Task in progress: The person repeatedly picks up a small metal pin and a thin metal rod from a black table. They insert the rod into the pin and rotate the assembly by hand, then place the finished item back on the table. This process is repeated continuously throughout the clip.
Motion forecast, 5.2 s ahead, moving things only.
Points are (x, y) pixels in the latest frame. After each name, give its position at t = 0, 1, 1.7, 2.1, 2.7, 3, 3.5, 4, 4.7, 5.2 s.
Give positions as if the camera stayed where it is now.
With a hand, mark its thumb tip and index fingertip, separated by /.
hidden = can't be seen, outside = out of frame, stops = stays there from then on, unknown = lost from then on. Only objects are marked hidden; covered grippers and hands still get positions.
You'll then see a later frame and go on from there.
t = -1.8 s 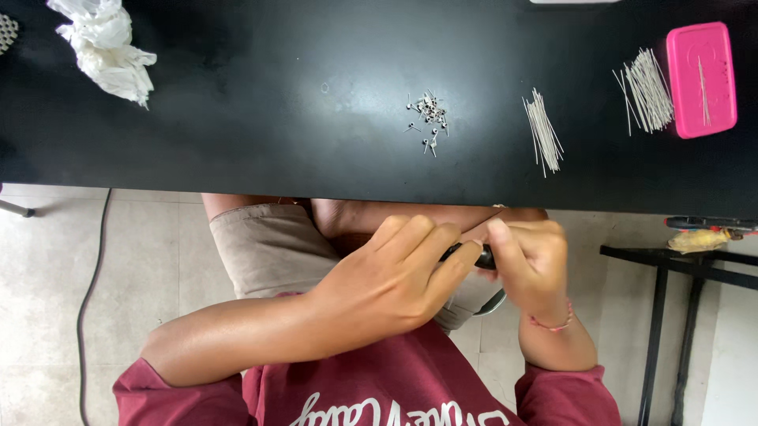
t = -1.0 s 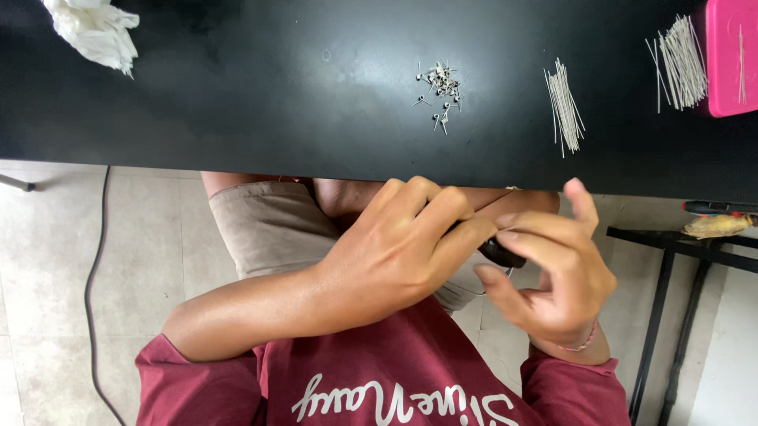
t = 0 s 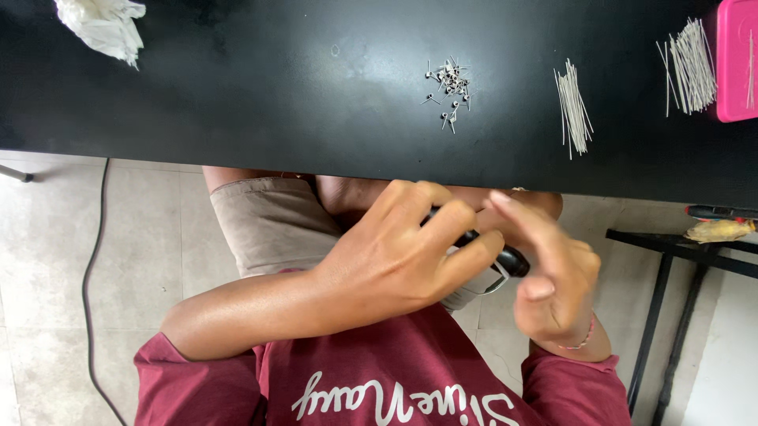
black-handled tool with metal shaft: (456, 231) (456, 230) (451, 231) (450, 229) (438, 221) (446, 231) (430, 235) (431, 204) (424, 100) (461, 170)
short black winding knob: (512, 262) (503, 259) (504, 264) (503, 257) (501, 247) (498, 265) (513, 257) (579, 205) hidden hidden
thin silver wire rod: hidden (502, 238) hidden hidden hidden hidden (493, 254) (453, 211) hidden hidden
thin silver wire rod: hidden hidden hidden hidden hidden hidden hidden hidden (582, 104) (519, 198)
left hand: (483, 228)/(479, 236) (476, 221)/(473, 238) (464, 220)/(464, 247) (460, 214)/(471, 230) (449, 217)/(445, 243) (459, 220)/(465, 239) (492, 272)/(500, 263) (447, 226)/(440, 187) (452, 120)/(427, 99) (472, 197)/(475, 180)
right hand: (529, 279)/(497, 203) (512, 254)/(495, 192) (532, 244)/(518, 203) (502, 250)/(490, 202) (492, 255)/(516, 219) (519, 255)/(494, 210) (542, 219)/(476, 190) (594, 206)/(605, 193) (599, 108)/(593, 122) (548, 223)/(541, 220)

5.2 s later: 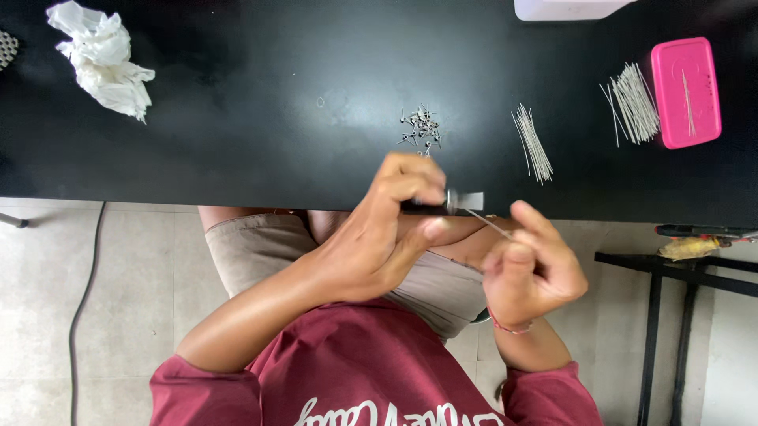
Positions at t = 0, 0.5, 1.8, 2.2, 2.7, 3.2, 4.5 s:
black-handled tool with metal shaft: (429, 200) (449, 297) (441, 262) (446, 271) (430, 255) (419, 250) (424, 248)
short black winding knob: hidden hidden (503, 269) (489, 276) (481, 271) (480, 277) (481, 271)
thin silver wire rod: (489, 224) (479, 307) (478, 227) (475, 227) (480, 245) (485, 260) (465, 275)
left hand: (439, 223)/(441, 209) (438, 286)/(438, 279) (459, 274)/(470, 256) (461, 282)/(477, 261) (465, 264)/(457, 249) (441, 245)/(458, 249) (432, 238)/(451, 247)
right hand: (515, 245)/(510, 243) (517, 317)/(505, 300) (514, 274)/(511, 265) (478, 290)/(513, 273) (477, 231)/(475, 277) (475, 292)/(489, 270) (470, 281)/(482, 273)

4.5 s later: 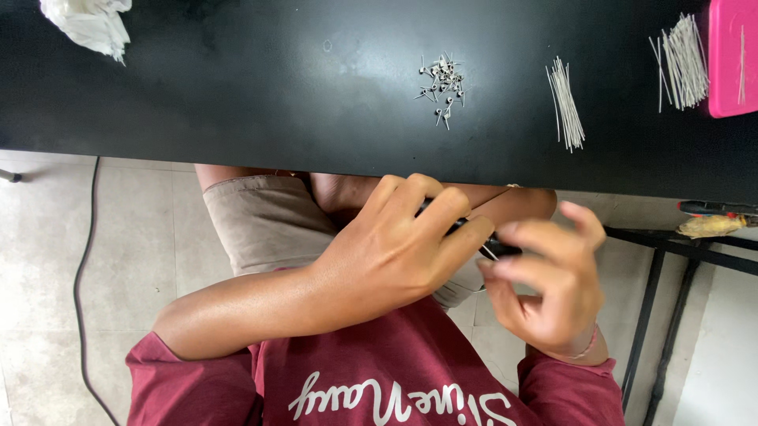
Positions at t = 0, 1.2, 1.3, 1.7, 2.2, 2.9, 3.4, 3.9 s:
black-handled tool with metal shaft: (445, 220) (440, 221) (438, 219) (448, 231) (443, 226) (445, 228) (438, 240) (435, 146)
short black winding knob: (503, 246) (499, 253) (502, 251) (505, 264) (507, 259) (508, 262) (517, 262) hidden
thin silver wire rod: (488, 251) (480, 255) hidden hidden hidden hidden (499, 258) (454, 147)
left hand: (456, 209)/(476, 219) (454, 215)/(472, 226) (456, 221)/(463, 236) (472, 225)/(471, 235) (456, 215)/(472, 234) (469, 223)/(463, 239) (504, 296)/(509, 275) (456, 168)/(434, 140)
right hand: (490, 257)/(505, 249) (483, 262)/(511, 260) (492, 265)/(533, 238) (522, 274)/(499, 211) (521, 292)/(497, 204) (508, 265)/(499, 213) (547, 231)/(482, 191) (571, 131)/(570, 118)

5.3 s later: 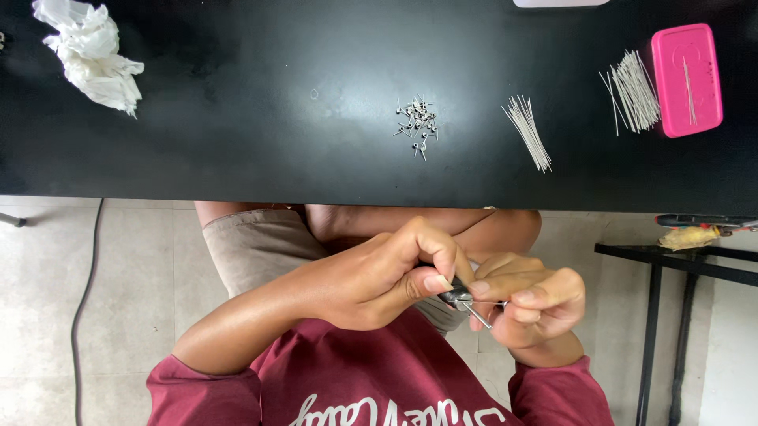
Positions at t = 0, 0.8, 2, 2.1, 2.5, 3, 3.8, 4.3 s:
black-handled tool with metal shaft: (451, 289) (450, 270) (447, 259) (443, 251) (426, 234) (419, 239) (429, 248) (421, 236)
short black winding knob: hidden (493, 256) (489, 267) (489, 260) (482, 254) (478, 260) (483, 278) (474, 264)
thin silver wire rod: (486, 302) (468, 268) (483, 246) (481, 243) (470, 231) (456, 254) (479, 281) hidden
left hand: (440, 280)/(442, 276) (449, 282)/(486, 269) (456, 257)/(472, 246) (469, 255)/(474, 236) (449, 227)/(476, 217) (433, 231)/(447, 239) (449, 240)/(444, 257) (435, 236)/(425, 264)
right hand: (529, 310)/(518, 297) (527, 264)/(515, 263) (495, 241)/(502, 259) (486, 216)/(500, 267) (490, 285)/(486, 241) (470, 268)/(490, 256) (509, 282)/(465, 226) (486, 255)/(506, 216)

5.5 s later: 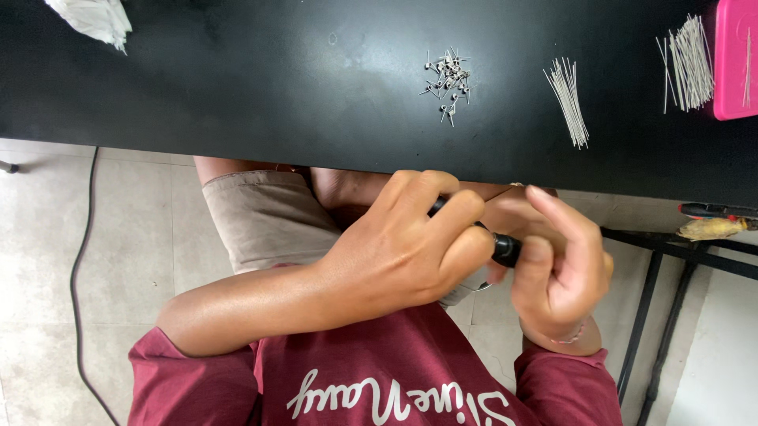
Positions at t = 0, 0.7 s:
left hand: (472, 216)/(455, 241) (480, 213)/(472, 231)
right hand: (529, 243)/(533, 200) (537, 260)/(488, 191)

